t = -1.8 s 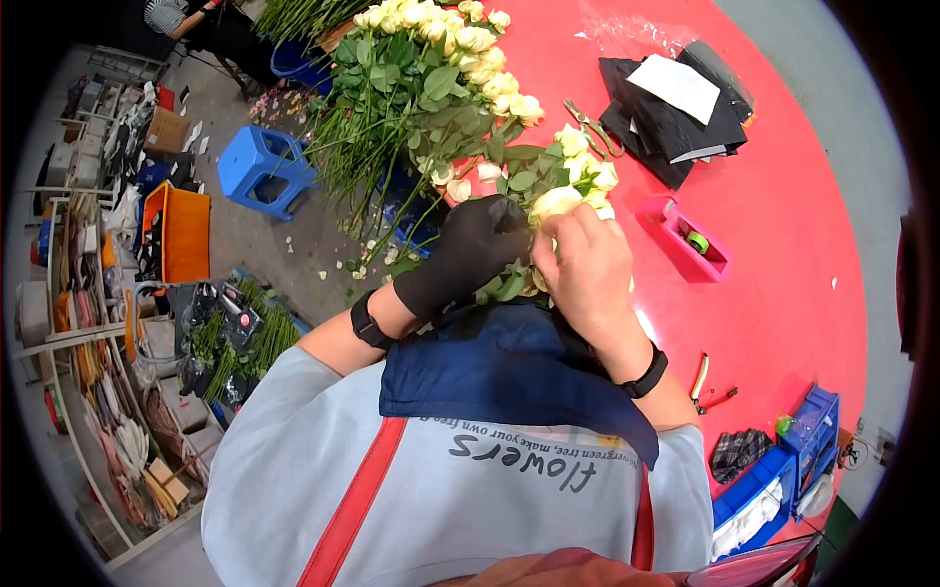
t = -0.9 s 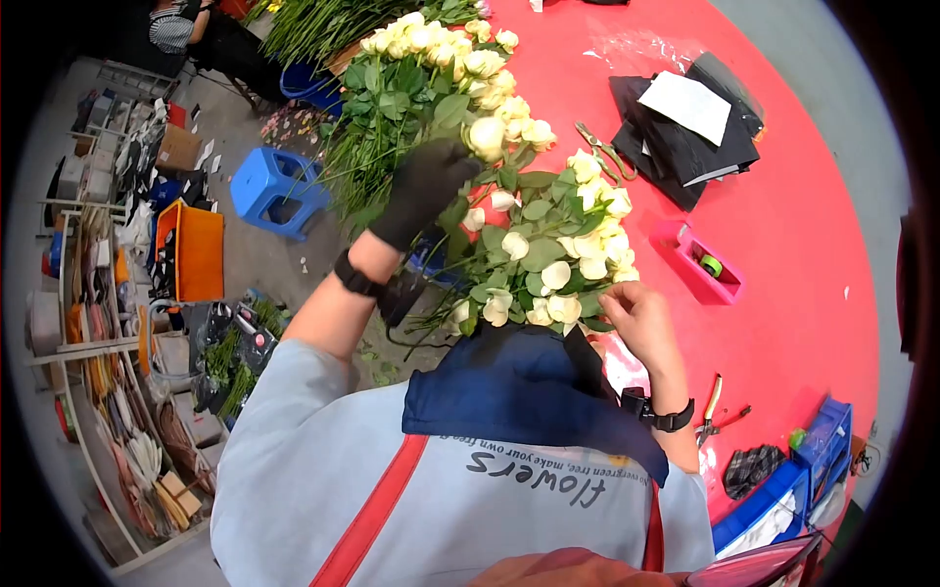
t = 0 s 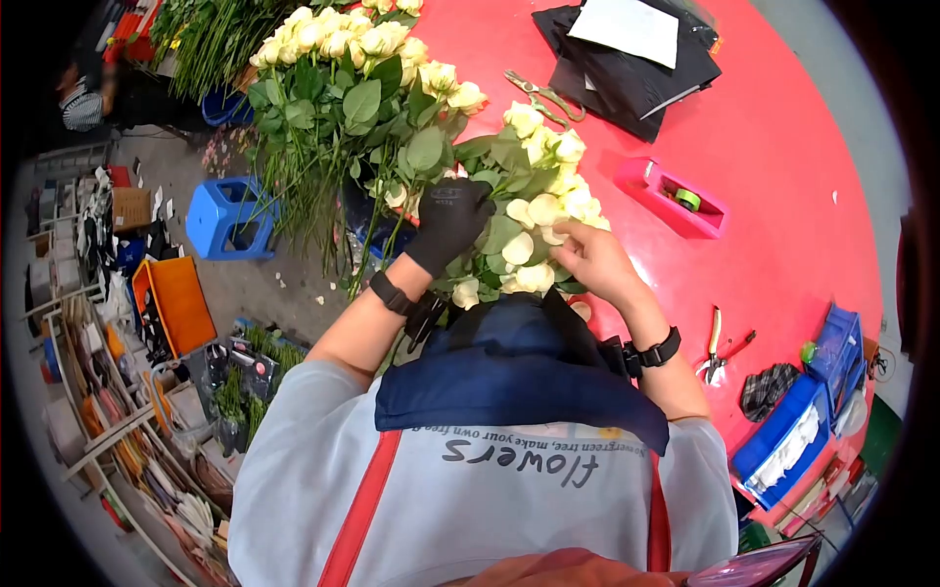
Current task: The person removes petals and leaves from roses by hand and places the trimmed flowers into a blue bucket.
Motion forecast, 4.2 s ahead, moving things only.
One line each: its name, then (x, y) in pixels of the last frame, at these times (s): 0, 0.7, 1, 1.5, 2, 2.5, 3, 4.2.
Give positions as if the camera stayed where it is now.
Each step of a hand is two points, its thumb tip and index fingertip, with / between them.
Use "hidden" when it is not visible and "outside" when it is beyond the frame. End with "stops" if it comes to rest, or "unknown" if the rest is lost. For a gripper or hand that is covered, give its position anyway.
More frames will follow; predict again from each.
pale yellow rose: hidden (574, 205) (572, 232) (589, 259) (553, 238) (576, 258) (538, 230) (545, 254)
left hand: (491, 207)/(484, 198) (518, 293)/(517, 249) (526, 304)/(526, 275) (533, 315)/(537, 286) (515, 308)/(524, 279) (534, 317)/(544, 290) (498, 308)/(509, 284) (506, 298)/(516, 274)
right hand: (558, 254)/(559, 232) (538, 256)/(532, 266) (563, 295)/(588, 293) (575, 332)/(581, 327) (577, 342)/(581, 344) (564, 311)/(580, 315) (574, 314)/(590, 322) (554, 314)/(573, 311)

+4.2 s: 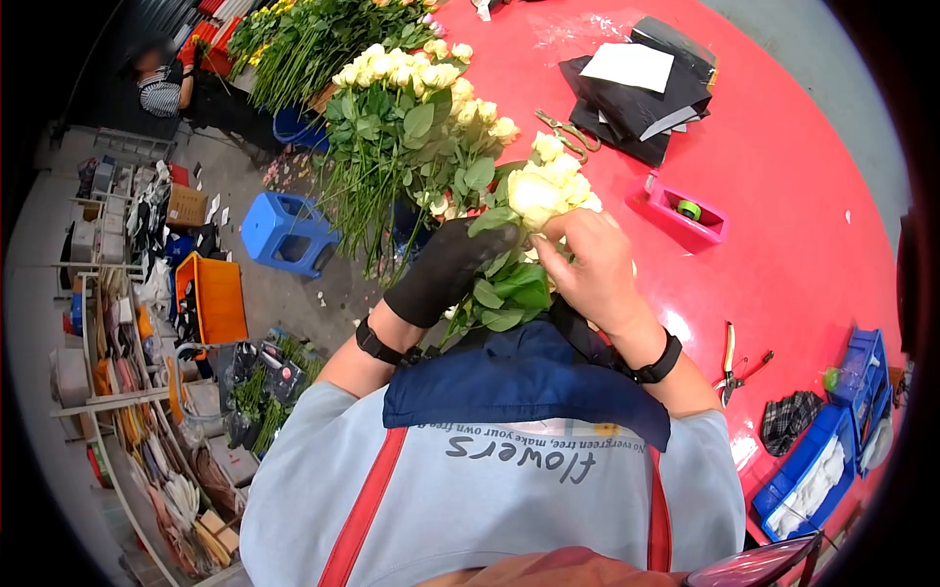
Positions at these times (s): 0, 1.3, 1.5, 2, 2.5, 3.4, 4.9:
pale yellow rose: (536, 197) (486, 225) (488, 228) (488, 228) (503, 233) (494, 229) (488, 237)
left hand: (507, 233)/(519, 225) (463, 267)/(472, 252) (467, 270)/(475, 252) (467, 261)/(480, 265) (472, 271)/(480, 259) (472, 267)/(469, 252) (475, 280)/(463, 250)
right hand: (544, 243)/(557, 234) (505, 251)/(510, 237) (508, 255)/(514, 240) (519, 268)/(520, 261) (531, 254)/(533, 237) (529, 254)/(531, 239) (510, 259)/(520, 239)

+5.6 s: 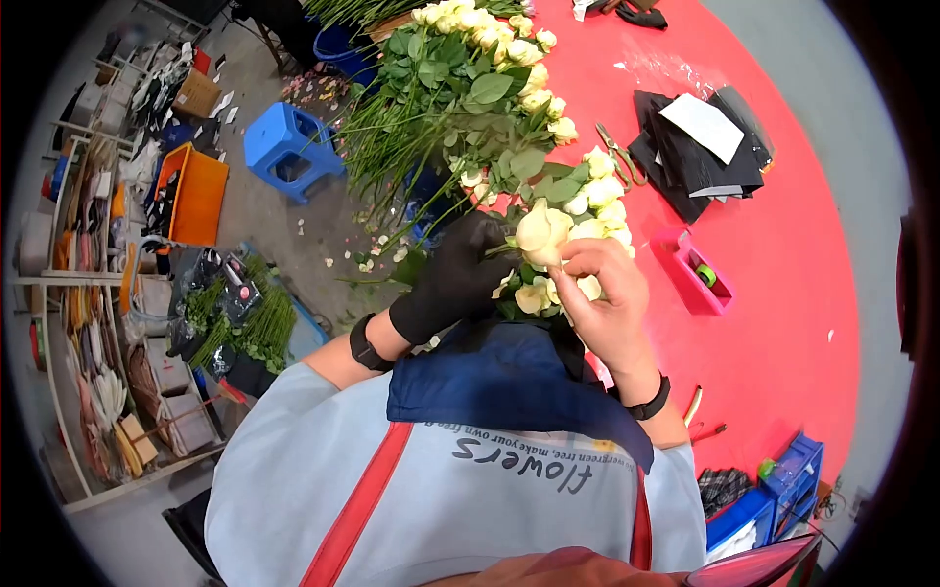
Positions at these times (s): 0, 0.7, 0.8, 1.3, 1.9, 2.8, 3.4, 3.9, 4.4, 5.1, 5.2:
pale yellow rose: (542, 232) (550, 226) (531, 207) (538, 242) (547, 248) (591, 204) (597, 174) (613, 181) (559, 127) (549, 100) (549, 100)
left hand: (513, 265)/(508, 237) (521, 261)/(519, 243) (510, 249)/(510, 229) (494, 255)/(499, 237) (507, 260)/(515, 247) (557, 219)/(572, 211) (568, 191)/(578, 195) (582, 203)/(580, 206) (537, 146)/(534, 144) (546, 229)/(544, 203) (546, 245)/(548, 217)
right hand: (554, 275)/(571, 271) (576, 289)/(585, 283) (583, 288)/(593, 284) (601, 272)/(603, 264) (565, 271)/(571, 250) (607, 224)/(614, 218) (630, 219)/(631, 216) (624, 202)/(626, 195) (633, 235)/(632, 232) (594, 273)/(597, 257) (582, 276)/(583, 250)

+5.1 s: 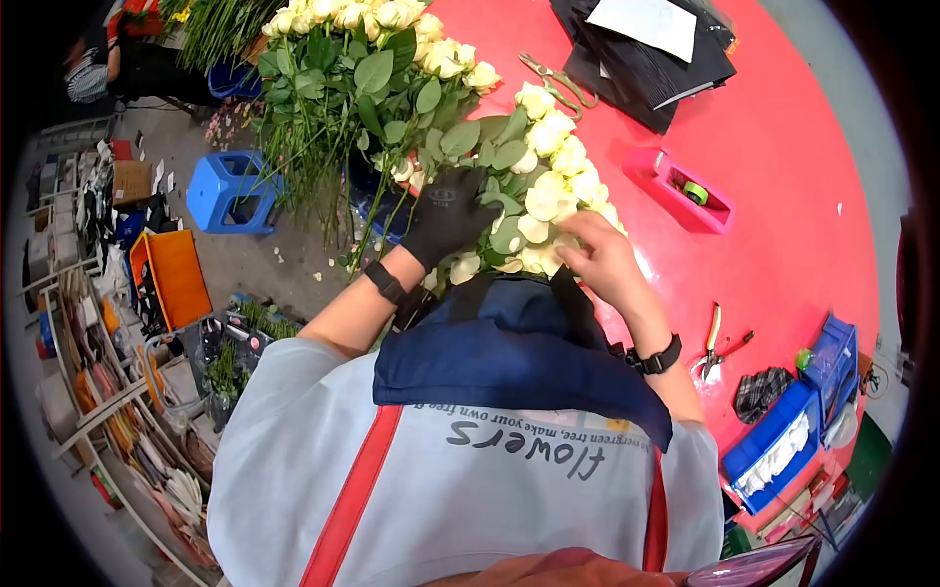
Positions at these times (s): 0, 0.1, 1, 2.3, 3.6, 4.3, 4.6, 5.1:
pale yellow rose: hidden hidden hidden hidden hidden (573, 182) (573, 198) (497, 302)
blue plastic bucket: (385, 205) (385, 205) (385, 205) (391, 193) (433, 296) stops
left hand: (496, 208)/(485, 178) (503, 225)/(494, 193) (440, 266)/(454, 247) (448, 272)/(448, 269) (457, 330)/(459, 305) (457, 294)/(448, 262) (438, 299)/(428, 275) (457, 379)/(459, 357)
right hand: (563, 250)/(562, 226) (551, 257)/(543, 225) (560, 249)/(567, 225) (552, 278)/(551, 264) (498, 349)/(505, 336) (552, 202)/(545, 209) (537, 230)/(536, 242) (486, 346)/(475, 338)

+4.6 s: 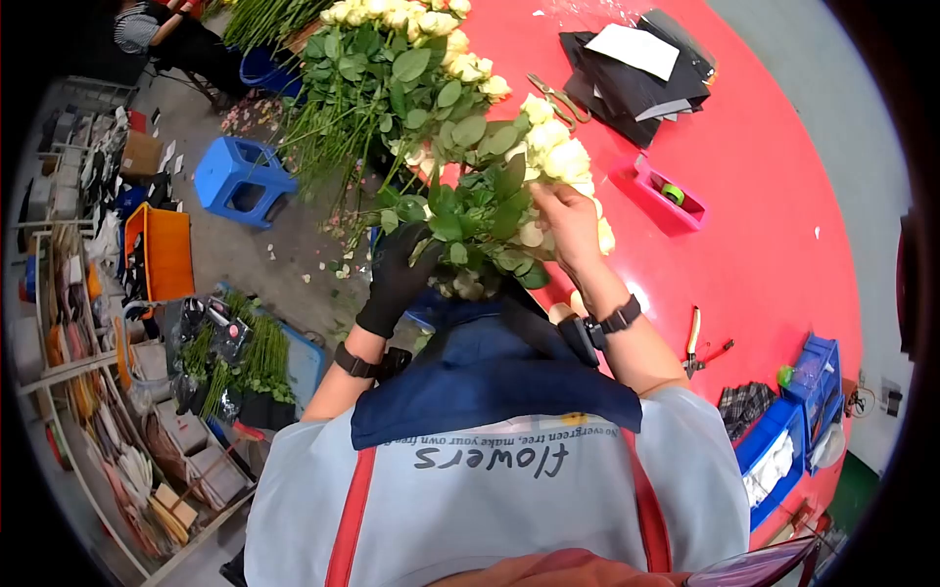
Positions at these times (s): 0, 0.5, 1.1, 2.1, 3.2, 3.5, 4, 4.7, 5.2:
pale yellow rose: (564, 161) (503, 191) (498, 189) (425, 203) (365, 238) (372, 247) (371, 240) (346, 250) (363, 266)
left hand: (438, 252)/(431, 229) (462, 255)/(466, 241) (464, 264)/(473, 259) (416, 268)/(423, 267) (363, 292)/(370, 274) (363, 295)/(374, 284) (360, 294)/(359, 273) (355, 298)/(361, 283) (359, 310)/(368, 287)
right hand: (533, 184)/(531, 198) (487, 247)/(478, 243) (515, 258)/(528, 238) (440, 249)/(444, 241) (384, 275)/(394, 254) (390, 287)/(400, 276) (397, 284)/(402, 271) (385, 310)/(391, 306) (382, 289)/(382, 267)

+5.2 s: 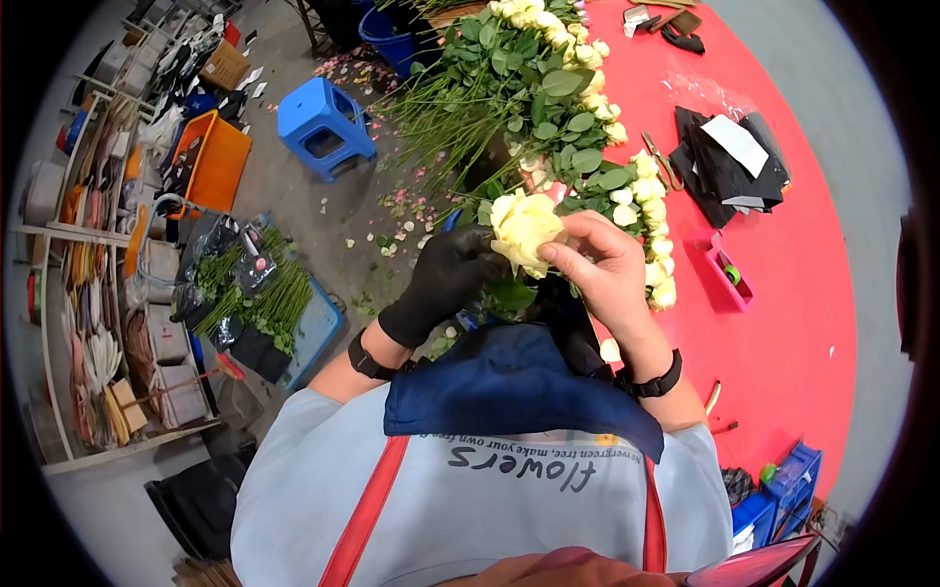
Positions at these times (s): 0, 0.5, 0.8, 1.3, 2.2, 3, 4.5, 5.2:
pale yellow rose: (524, 226) (513, 213) (511, 206) (509, 200) (514, 214) (495, 203) (482, 224) (460, 242)
left hand: (493, 266)/(504, 250) (492, 257)/(508, 234) (491, 257)/(504, 241) (490, 249)/(496, 232) (487, 246)/(478, 227) (477, 242)/(468, 236) (468, 257)/(464, 260) (424, 271)/(437, 272)
right hand: (545, 250)/(550, 232) (550, 247)/(550, 237) (554, 254)/(558, 243) (570, 256)/(568, 231) (519, 236)/(533, 233) (533, 259)/(545, 244) (501, 257)/(508, 252) (458, 277)/(463, 250)

